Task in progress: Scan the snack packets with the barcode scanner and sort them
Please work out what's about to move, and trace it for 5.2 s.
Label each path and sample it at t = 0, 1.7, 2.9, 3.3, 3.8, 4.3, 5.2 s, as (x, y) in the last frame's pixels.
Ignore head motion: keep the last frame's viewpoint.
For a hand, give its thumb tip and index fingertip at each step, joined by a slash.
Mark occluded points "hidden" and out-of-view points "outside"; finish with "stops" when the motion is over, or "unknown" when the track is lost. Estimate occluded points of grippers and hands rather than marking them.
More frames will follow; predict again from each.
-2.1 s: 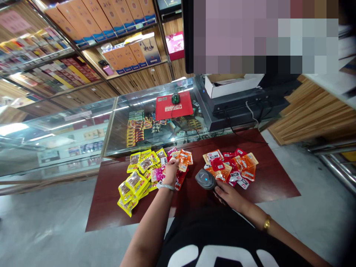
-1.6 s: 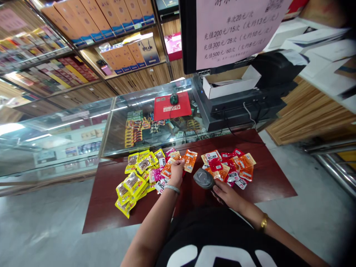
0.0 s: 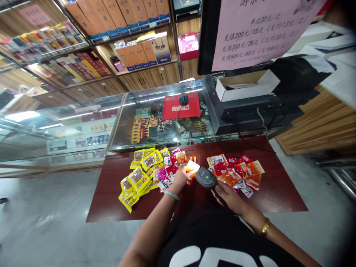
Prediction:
gray barcode scanner: (206, 178) (212, 176) (210, 177) (212, 181) (215, 184) (214, 181) (215, 174)
orange snack packet: (192, 168) (231, 176) (231, 176) (231, 176) (231, 176) (231, 176) hidden
orange snack packet: (190, 159) hidden (217, 167) hidden hidden hidden hidden
orange snack packet: (181, 157) (181, 157) (193, 160) (212, 161) (207, 158) stops
red snack packet: hidden hidden (193, 187) (193, 187) (195, 180) (198, 174) hidden
right hand: (214, 186)/(213, 192) (219, 183)/(217, 189) (218, 185)/(216, 190) (221, 190)/(219, 195) (223, 192)/(221, 197) (223, 189)/(221, 196) (222, 181)/(221, 187)

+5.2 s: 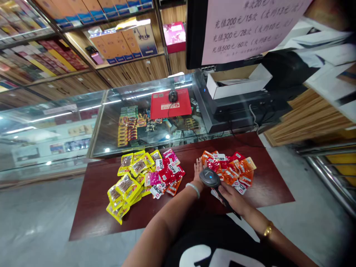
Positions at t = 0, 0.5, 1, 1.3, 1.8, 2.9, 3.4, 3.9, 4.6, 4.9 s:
gray barcode scanner: (210, 177) (191, 178) (188, 184) (189, 186) (191, 188) (191, 187) (195, 190) (196, 187) (199, 185) (195, 186)
red and white snack packet: hidden (175, 174) (170, 172) (173, 171) (208, 163) (208, 163) hidden hidden hidden hidden
red snack packet: hidden hidden hidden hidden (176, 174) (177, 178) (207, 161) stops
red snack packet: hidden hidden hidden hidden hidden hidden hidden (180, 176) (190, 173) (203, 171)
orange snack packet: hidden hidden hidden hidden hidden hidden hidden hidden (164, 185) (176, 180)
left hand: (211, 176)/(206, 161) (177, 178)/(174, 167) (169, 170)/(168, 176) (172, 169)/(172, 171) (180, 174)/(176, 168) (174, 170)/(170, 179) (190, 169)/(189, 167) (176, 179)/(173, 173) (189, 180)/(189, 175) (177, 184)/(174, 176)
right hand: (217, 185)/(216, 191) (198, 185)/(200, 191) (196, 191)/(196, 194) (196, 194)/(193, 196) (199, 195)/(196, 196) (199, 195)/(196, 197) (203, 198)/(198, 198) (204, 196)/(201, 198) (206, 194)/(207, 199) (203, 195)/(202, 197)

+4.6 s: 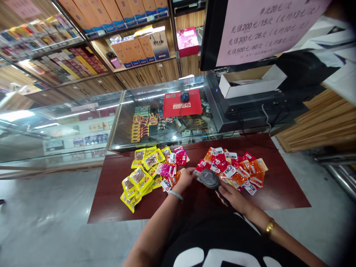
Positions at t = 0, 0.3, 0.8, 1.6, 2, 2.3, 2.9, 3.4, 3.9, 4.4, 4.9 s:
gray barcode scanner: (209, 179) (206, 180) (201, 181) (206, 182) (208, 183) (207, 182) (208, 182) (204, 179) (202, 175) (203, 176) (206, 176)
red snack packet: (200, 168) (213, 166) (213, 166) (213, 166) hidden hidden hidden hidden hidden hidden hidden
orange snack packet: (175, 179) (186, 175) (185, 174) (192, 173) (200, 160) stops
orange snack packet: hidden hidden hidden hidden (185, 176) (189, 179) (193, 175) (208, 193) stops
left hand: (198, 175)/(198, 171) (187, 179)/(184, 172) (186, 181)/(179, 172) (194, 179)/(188, 168) (186, 183)/(179, 174) (186, 185)/(181, 179) (193, 182)/(187, 174) (180, 165)/(180, 156) (182, 168)/(178, 159) (185, 175)/(181, 166) (187, 170)/(181, 162)
right hand: (217, 187)/(217, 193) (213, 188)/(211, 191) (209, 187)/(208, 192) unknown

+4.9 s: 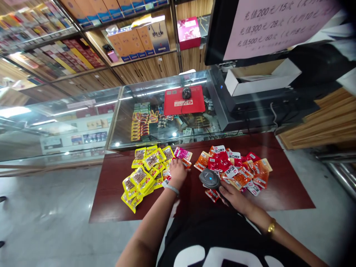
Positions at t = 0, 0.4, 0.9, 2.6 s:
gray barcode scanner: (210, 179) (209, 178) (206, 182) (207, 171)
orange snack packet: (186, 165) (185, 167) (187, 168) (223, 171)
pink snack packet: (183, 154) (183, 154) (183, 154) (192, 164)
left hand: (190, 171)/(183, 162) (185, 174)/(181, 168) (185, 164)/(184, 169) (190, 168)/(185, 162)
right hand: (218, 187)/(212, 189) (217, 185)/(210, 186) (215, 191)/(208, 192) (215, 179)/(210, 182)

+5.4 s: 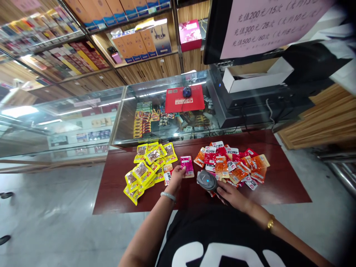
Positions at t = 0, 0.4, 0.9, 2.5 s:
magenta snack packet: (187, 166) (192, 164) (240, 141) (240, 141)
red and white snack packet: (168, 178) (168, 178) (177, 174) (216, 159)
left hand: (187, 165)/(185, 169) (192, 164)/(192, 166) (178, 180)/(172, 169) (171, 178)/(161, 177)

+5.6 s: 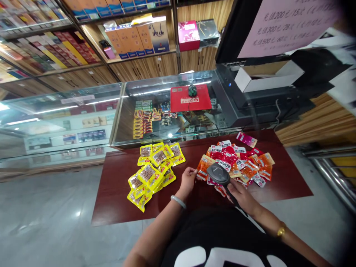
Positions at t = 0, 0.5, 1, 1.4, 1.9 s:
gray barcode scanner: (219, 174) (209, 174) (210, 167) (214, 164) (213, 163)
yellow snack packet: (177, 154) (177, 153) (187, 160) (193, 163) (197, 161)
left hand: (198, 169)/(196, 173) (189, 167)/(181, 157) (190, 170)/(179, 164) (191, 167)/(186, 164) (197, 166)/(192, 164)
right hand: (226, 183)/(221, 184) (217, 183)/(212, 184) (218, 173)/(216, 179) (222, 169)/(219, 177) (222, 168)/(220, 176)

